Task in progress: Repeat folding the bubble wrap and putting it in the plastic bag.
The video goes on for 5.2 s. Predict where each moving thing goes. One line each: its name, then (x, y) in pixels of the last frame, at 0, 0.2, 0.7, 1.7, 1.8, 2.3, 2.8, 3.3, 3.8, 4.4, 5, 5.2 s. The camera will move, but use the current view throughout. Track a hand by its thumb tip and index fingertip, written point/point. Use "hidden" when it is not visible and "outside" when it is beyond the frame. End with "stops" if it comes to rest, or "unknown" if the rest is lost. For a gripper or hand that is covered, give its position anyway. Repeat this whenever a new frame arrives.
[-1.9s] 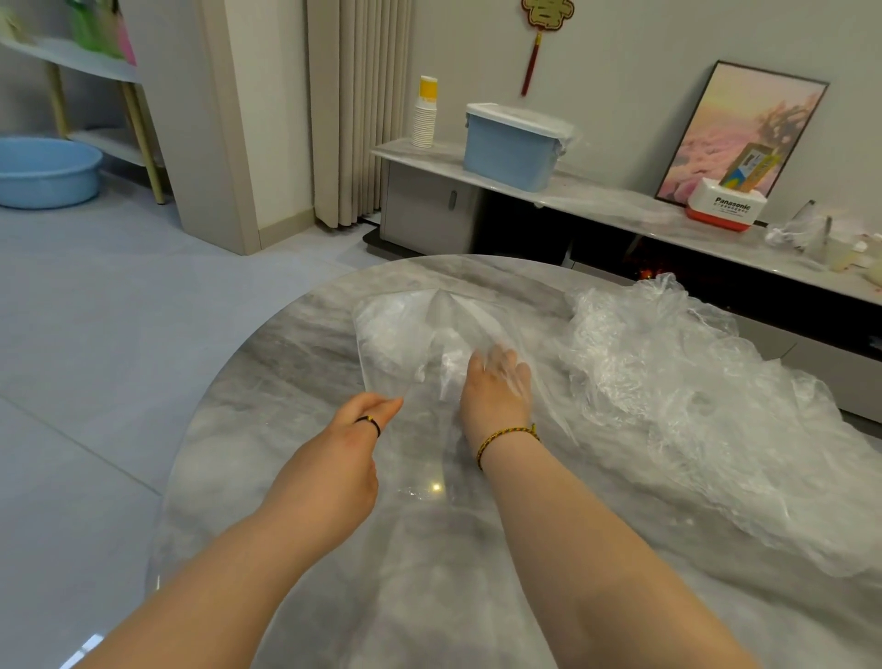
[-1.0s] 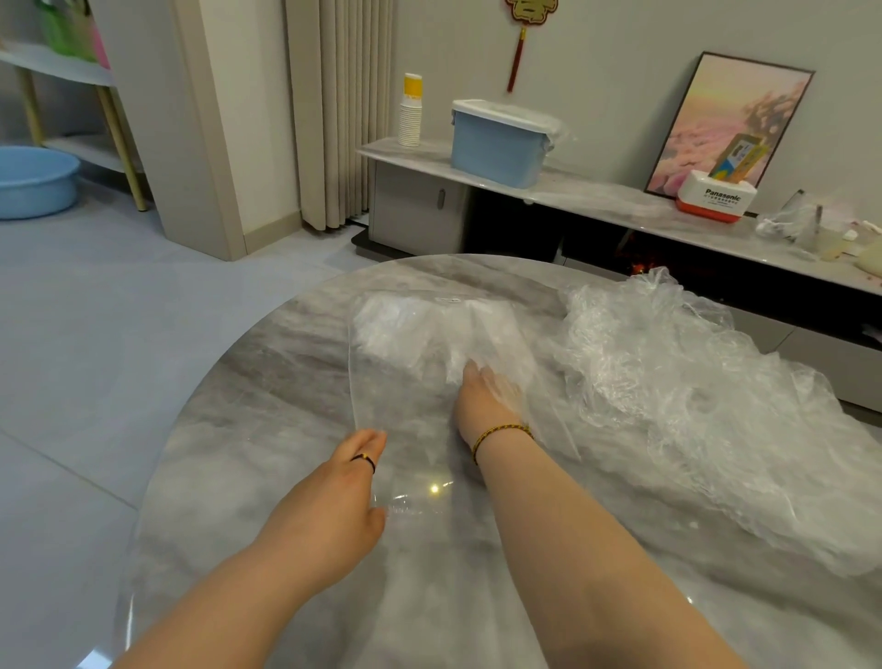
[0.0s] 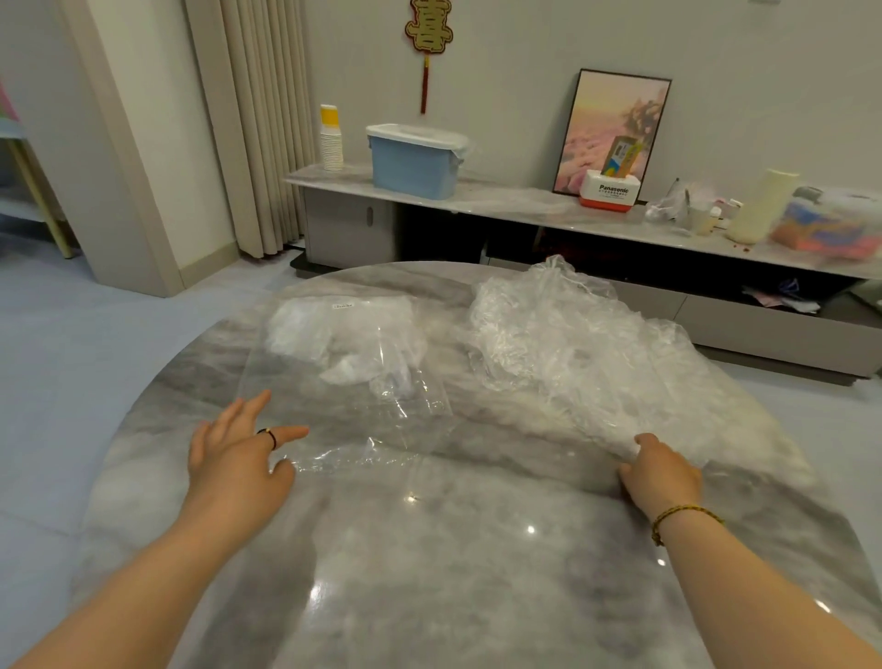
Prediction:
clear plastic wrap piece: (659, 418) (659, 429) (662, 420) (507, 610) (505, 606) (500, 568) (500, 555) (491, 575) (484, 564) (479, 565) stops
clear plastic wrap piece: hidden hidden hidden (534, 476) (528, 471) (510, 439) (587, 465) stops
left hand: (287, 442)/(310, 411) (348, 488)/(360, 470) (405, 636)/(403, 492) (437, 639)/(442, 659) (439, 637)/(445, 659) (429, 620)/(430, 641) (429, 664)/(428, 639) outside/(464, 623) (423, 561)/(395, 609) (477, 636)/(463, 595) (425, 656)/(452, 625) outside/(445, 628)
right hand: (624, 455)/(633, 438) (617, 459)/(608, 462) (658, 458)/(635, 439) (538, 544)/(539, 512) (533, 542)/(541, 473) (538, 460)/(538, 443) (571, 568)/(560, 508) (539, 616)/(517, 601) (541, 567)/(563, 609) (515, 593)/(500, 555) (554, 648)/(508, 607) (547, 593)/(515, 577)

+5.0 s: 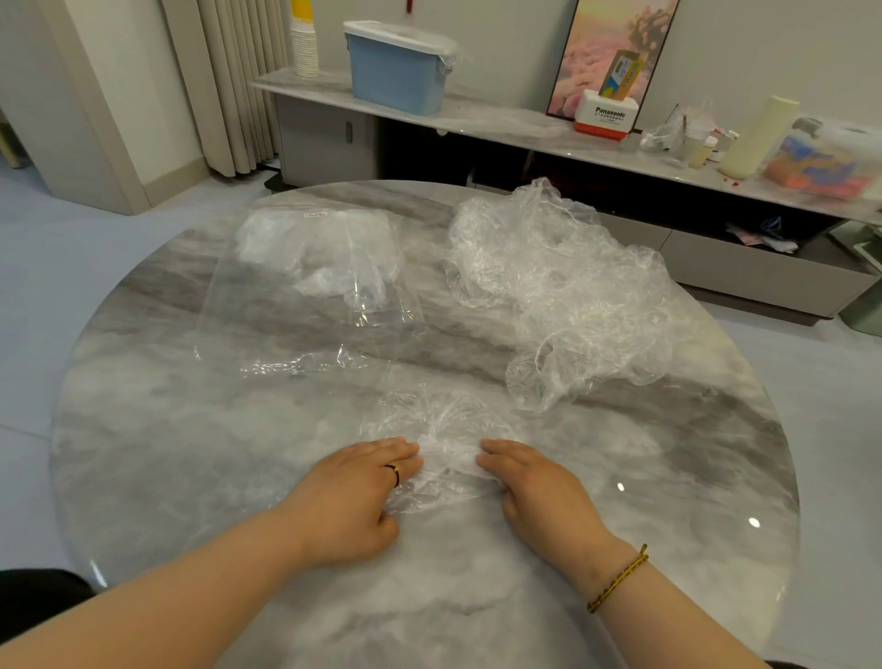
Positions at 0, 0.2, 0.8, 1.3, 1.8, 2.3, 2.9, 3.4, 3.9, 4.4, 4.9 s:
clear plastic wrap piece: (441, 450) (439, 448) (449, 452) (445, 481) (443, 474) (428, 472) (449, 479) (456, 476) (451, 435) (453, 436) (438, 471)
left hand: (389, 521)/(416, 503) (377, 532)/(410, 505) (403, 471)/(397, 476) (393, 412)/(387, 367) (429, 474)/(398, 472) (427, 492)/(393, 495) (440, 446)/(438, 403) (439, 489)/(419, 457) (437, 458)/(431, 451) (441, 446)/(449, 437) (420, 470)/(407, 485)
right hand: (506, 520)/(468, 489) (503, 476)/(476, 465) (508, 446)/(518, 474) (497, 445)/(494, 450) (484, 453)/(480, 427) (444, 477)/(444, 470) (485, 453)/(491, 422) (521, 423)/(520, 411) (456, 463)/(471, 466) (470, 460)/(467, 455) (448, 472)/(485, 501)

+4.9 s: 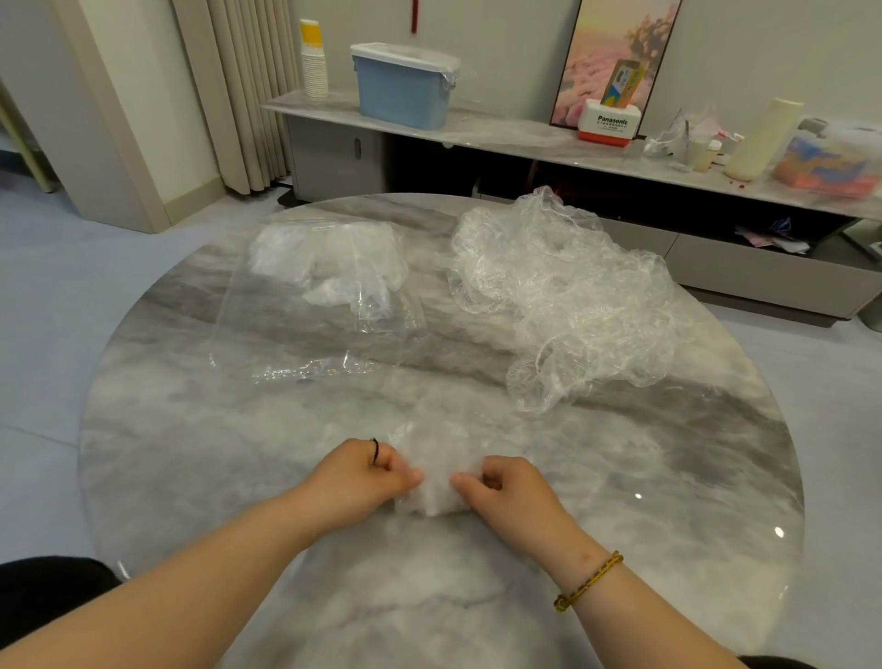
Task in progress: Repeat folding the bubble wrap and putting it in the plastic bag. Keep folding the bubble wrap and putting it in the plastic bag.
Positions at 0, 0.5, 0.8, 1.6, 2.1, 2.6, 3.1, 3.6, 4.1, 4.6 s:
clear plastic bag: (320, 299) (320, 299) (320, 299) (320, 299) (320, 299) (320, 299) (326, 300) (317, 290) (304, 290) (309, 294)
clear plastic wrap piece: (438, 469) (443, 474) (440, 479) (449, 481) (428, 462) (361, 386) (329, 377) (290, 349) (284, 271) (263, 267)
left hand: (421, 469)/(408, 482) (450, 470)/(440, 470) (440, 503)/(416, 488) (452, 507)/(438, 418) (445, 486)/(428, 461) (290, 343)/(294, 373) (234, 361)/(227, 325) (237, 338)/(241, 259) (243, 335)/(227, 248) (235, 343)/(214, 260)
right hand: (448, 470)/(484, 497) (459, 455)/(478, 422) (453, 454)/(447, 474) (464, 515)/(444, 463) (427, 448)/(433, 464) (388, 377)/(378, 381) (353, 369)/(347, 376) (323, 329)/(312, 335) (290, 248)/(288, 260) (245, 271)/(249, 260)

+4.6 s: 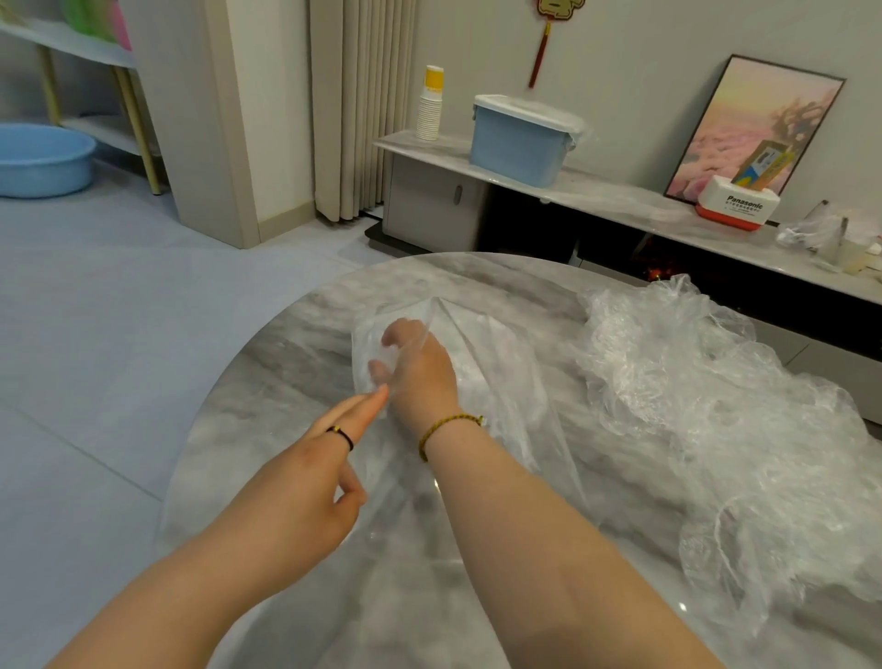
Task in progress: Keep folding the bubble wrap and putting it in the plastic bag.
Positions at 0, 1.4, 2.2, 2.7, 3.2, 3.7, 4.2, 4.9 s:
clear plastic bag: (455, 407) (431, 383) stops
clear plastic wrap piece: (393, 352) (383, 325) stops
clear plastic wrap piece: (741, 563) (741, 563) (713, 573) outside (632, 630) (614, 632) (597, 622) (607, 624)
left hand: (367, 472)/(379, 379) (376, 467)/(372, 413) outside/(555, 574) outside outside outside outside outside
right hand: (373, 354)/(378, 340) (565, 590)/(543, 577) (726, 643)/(686, 621) outside outside outside outside outside

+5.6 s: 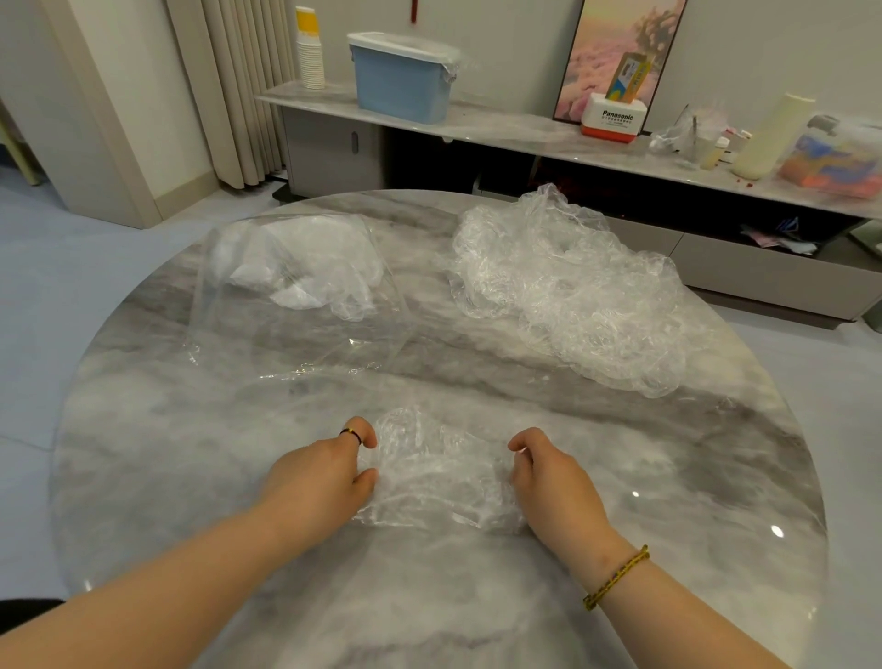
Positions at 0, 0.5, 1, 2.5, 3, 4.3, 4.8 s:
clear plastic wrap piece: (438, 472) (439, 467) (432, 462) (423, 475) (435, 476) (444, 392) (381, 539)
left hand: (374, 448)/(373, 430) (403, 454)/(403, 458) (412, 540)/(407, 517) (413, 483)/(386, 499) (438, 494)/(416, 416) (437, 402)/(437, 392) (363, 568)/(390, 579)
right hand: (521, 446)/(507, 437) (423, 542)/(421, 492) (494, 497)/(455, 484) (458, 467)/(457, 423) (447, 456)/(463, 428) (449, 436)/(446, 426) (450, 541)/(415, 486)

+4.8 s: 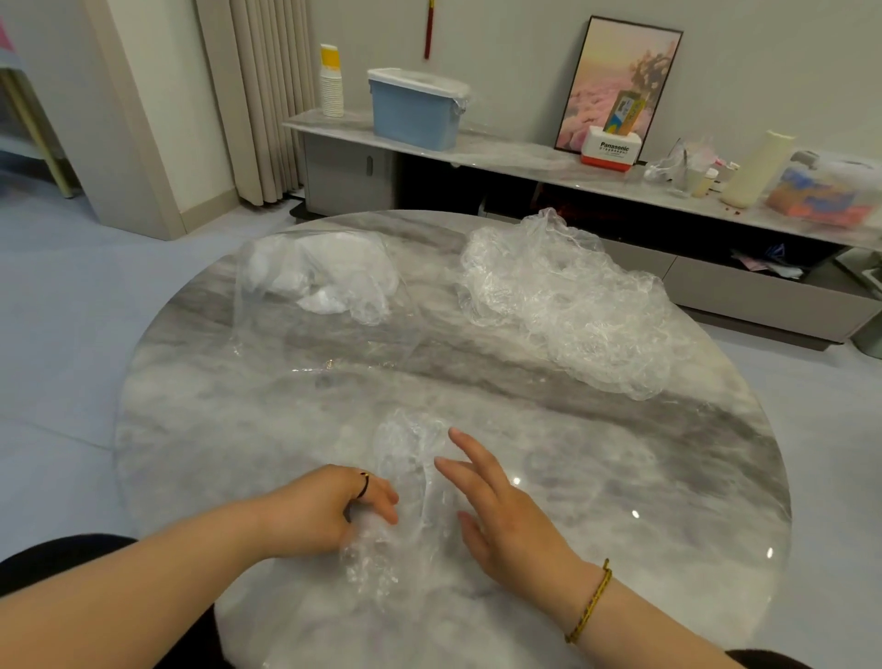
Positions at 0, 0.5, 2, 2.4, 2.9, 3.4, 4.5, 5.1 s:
clear plastic bag: (325, 299) (325, 299) (325, 299) (325, 299) (325, 299) (325, 299) (321, 303) (351, 308)
clear plastic wrap piece: (400, 499) (387, 499) (414, 449) (419, 462) (418, 423) (387, 347) (363, 281) (380, 284)
left hand: (382, 529)/(410, 525) (356, 556)/(351, 563) (422, 461)/(417, 398) (427, 464)/(419, 410) (427, 428)/(409, 423) (294, 306)/(290, 324) (239, 347)/(242, 278) (259, 349)/(255, 290)
right hand: (458, 504)/(429, 455) (428, 533)/(397, 516) (418, 475)/(412, 482) (441, 497)/(420, 464) (433, 409)/(437, 419) (387, 339)/(374, 336) (338, 283)/(348, 266) (350, 299)/(339, 275)

